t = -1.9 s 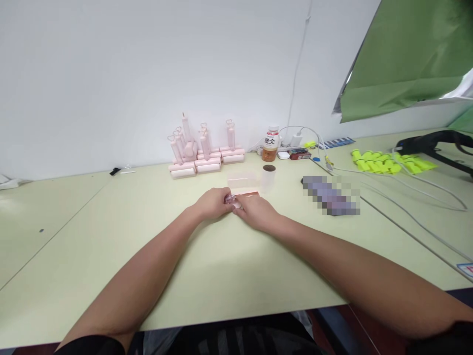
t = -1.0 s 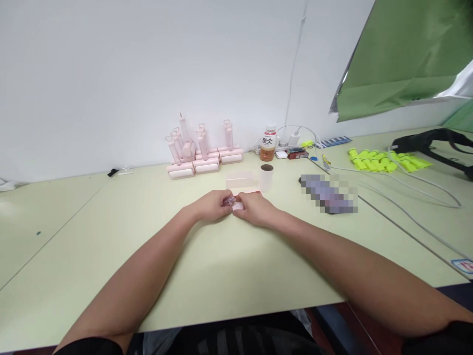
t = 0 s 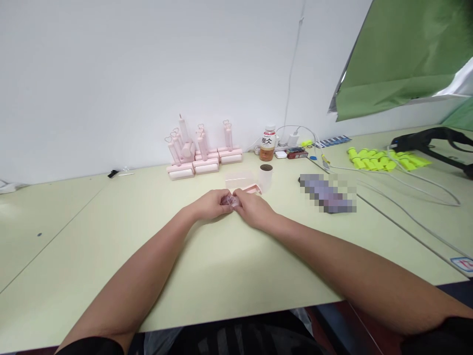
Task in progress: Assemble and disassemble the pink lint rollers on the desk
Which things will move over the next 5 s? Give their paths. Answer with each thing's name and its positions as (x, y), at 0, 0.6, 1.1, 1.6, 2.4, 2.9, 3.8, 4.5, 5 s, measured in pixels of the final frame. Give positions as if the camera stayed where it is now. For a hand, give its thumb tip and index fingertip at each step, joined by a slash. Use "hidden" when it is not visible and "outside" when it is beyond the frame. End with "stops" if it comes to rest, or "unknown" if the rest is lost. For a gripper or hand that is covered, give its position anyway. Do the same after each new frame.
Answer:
right hand: (236, 205)/(236, 200) (257, 206)/(258, 207) (251, 204)/(255, 202) (250, 202)/(256, 193) (252, 199)/(254, 205) (243, 208)/(246, 208) (247, 210)/(249, 213) (255, 204)/(261, 206) (252, 207)/(258, 208)

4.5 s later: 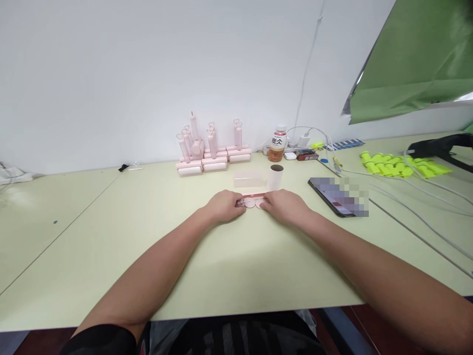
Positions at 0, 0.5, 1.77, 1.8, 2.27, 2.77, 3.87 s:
translucent pink handle tube: (241, 203) (242, 203) (244, 199) (244, 198) (253, 197) (286, 201) (273, 177)
pink heart-shaped handle cap: hidden hidden hidden hidden (230, 203) (228, 204) (248, 198)
left hand: (243, 209)/(239, 210) (246, 208)/(239, 210) (241, 203)/(241, 193) (242, 204)/(243, 193) (235, 204)/(228, 211) (246, 205)/(235, 215) (254, 202)/(244, 196)
right hand: (262, 204)/(268, 206) (259, 207)/(265, 208) (250, 203)/(251, 205) (249, 204)/(249, 205) (256, 194)/(252, 196) (259, 205)/(251, 199) (267, 187)/(273, 192)

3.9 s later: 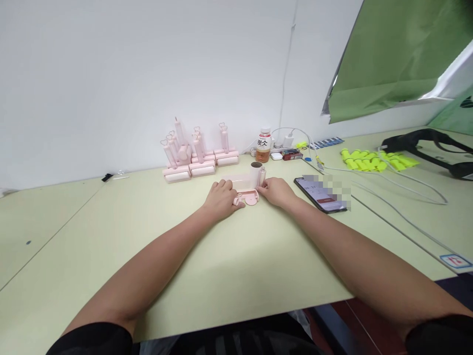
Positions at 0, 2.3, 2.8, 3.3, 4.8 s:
pink heart-shaped handle cap: (238, 201) (265, 186) stops
right hand: (256, 188)/(262, 193) (265, 190)/(267, 189) (262, 191)/(266, 181) (267, 181)/(268, 175) (252, 204)/(253, 218)

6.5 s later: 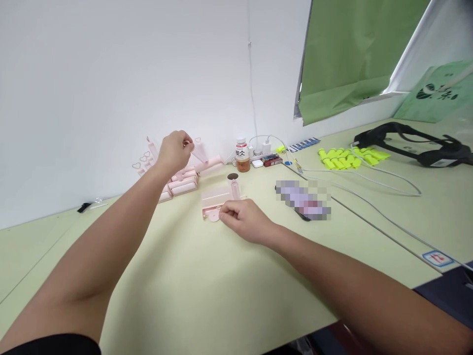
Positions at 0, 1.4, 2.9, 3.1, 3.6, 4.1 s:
pink lint roller frame: (209, 165) (123, 223) (197, 260) (195, 261) (205, 260) (205, 260)
translucent pink handle tube: (198, 155) (76, 233) (174, 292) (171, 294) (196, 297) (196, 297)
pink heart-shaped handle cap: hidden (34, 237) (148, 335) (143, 338) (187, 353) (187, 353)
white adhesive roll: hidden (139, 219) (201, 241) (197, 241) (213, 226) (211, 237)
clear roller cover: (211, 171) (189, 205) (184, 207) stops
left hand: (190, 146)/(192, 145) (116, 214)/(126, 217) (194, 246)/(184, 233) (193, 243)/(184, 233) (200, 238)/(195, 235) (190, 248)/(199, 231)
right hand: (223, 216)/(224, 223) (180, 209)/(180, 199) (194, 253)/(199, 246) (194, 249)/(199, 247) (208, 238)/(205, 224) (208, 252)/(199, 235)

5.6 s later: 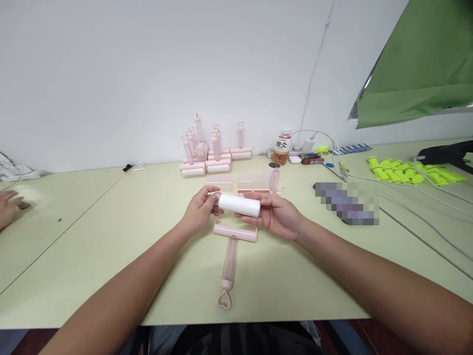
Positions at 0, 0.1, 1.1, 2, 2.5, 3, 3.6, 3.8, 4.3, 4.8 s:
pink lint roller frame: (236, 233) (236, 233) (236, 233) (236, 233) (236, 233) (231, 237) (232, 238) (231, 238) (236, 205) (240, 224)
translucent pink handle tube: (230, 259) (230, 259) (230, 259) (230, 259) (230, 259) (232, 266) (235, 267) (235, 268) (225, 208) (225, 224)
pink heart-shaped handle cap: (224, 298) (224, 298) (224, 298) (224, 298) (224, 298) (232, 307) (237, 309) (237, 310) hidden hidden
white adhesive roll: (239, 205) (239, 204) (239, 200) (195, 182) (193, 182) (191, 178) stops
pink round end cap: (260, 208) (260, 207) (258, 205) (223, 198) stops
left hand: (217, 195)/(219, 193) (215, 197)/(218, 197) (228, 195)/(223, 202) (195, 174)/(196, 174) (194, 174)/(195, 171) (230, 186)/(229, 177) (230, 187)/(227, 181) (229, 183)/(226, 181) (232, 210)/(231, 215) (234, 228)/(242, 231)
right hand: (257, 202)/(242, 194) (256, 202)/(243, 194) (255, 203)/(247, 191) (226, 198)/(225, 202) (225, 216)/(230, 220) (240, 244)/(232, 242) (240, 245)/(233, 244) (239, 245)/(238, 245) (238, 219)/(245, 221) (237, 220)/(241, 238)

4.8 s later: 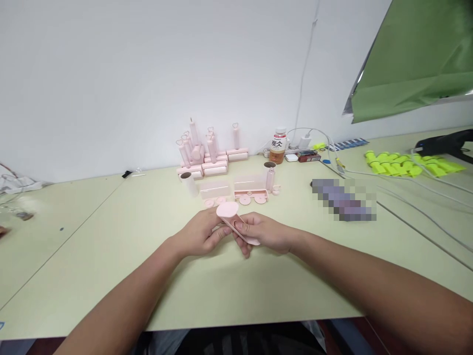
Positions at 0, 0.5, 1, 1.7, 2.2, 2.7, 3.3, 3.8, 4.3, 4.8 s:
pink lint roller frame: (236, 226) (231, 224) (212, 191) (214, 195) stops
translucent pink handle tube: (220, 227) (210, 216) hidden hidden (198, 183) (212, 215) (175, 185) (184, 187) stops
pink heart-shaped handle cap: hidden hidden hidden hidden hidden hidden (229, 232) (207, 190) hidden hidden
white adhesive roll: (188, 183) (188, 183) (188, 183) (188, 183) (188, 183) (188, 183) (188, 183) (192, 181) (195, 173) (197, 179)
left hand: (231, 230)/(240, 233) (221, 222)/(218, 216) (195, 199)/(193, 197) (204, 196)/(204, 193) (214, 182)/(207, 190) (216, 197)/(228, 218) (179, 179)/(180, 187) (192, 194)/(188, 190) (192, 198)/(188, 196) (198, 197)/(190, 199)
right hand: (233, 222)/(238, 240) (235, 224)/(244, 231) (235, 184)/(228, 183) (233, 183)/(218, 180) (216, 203)/(213, 199) unknown

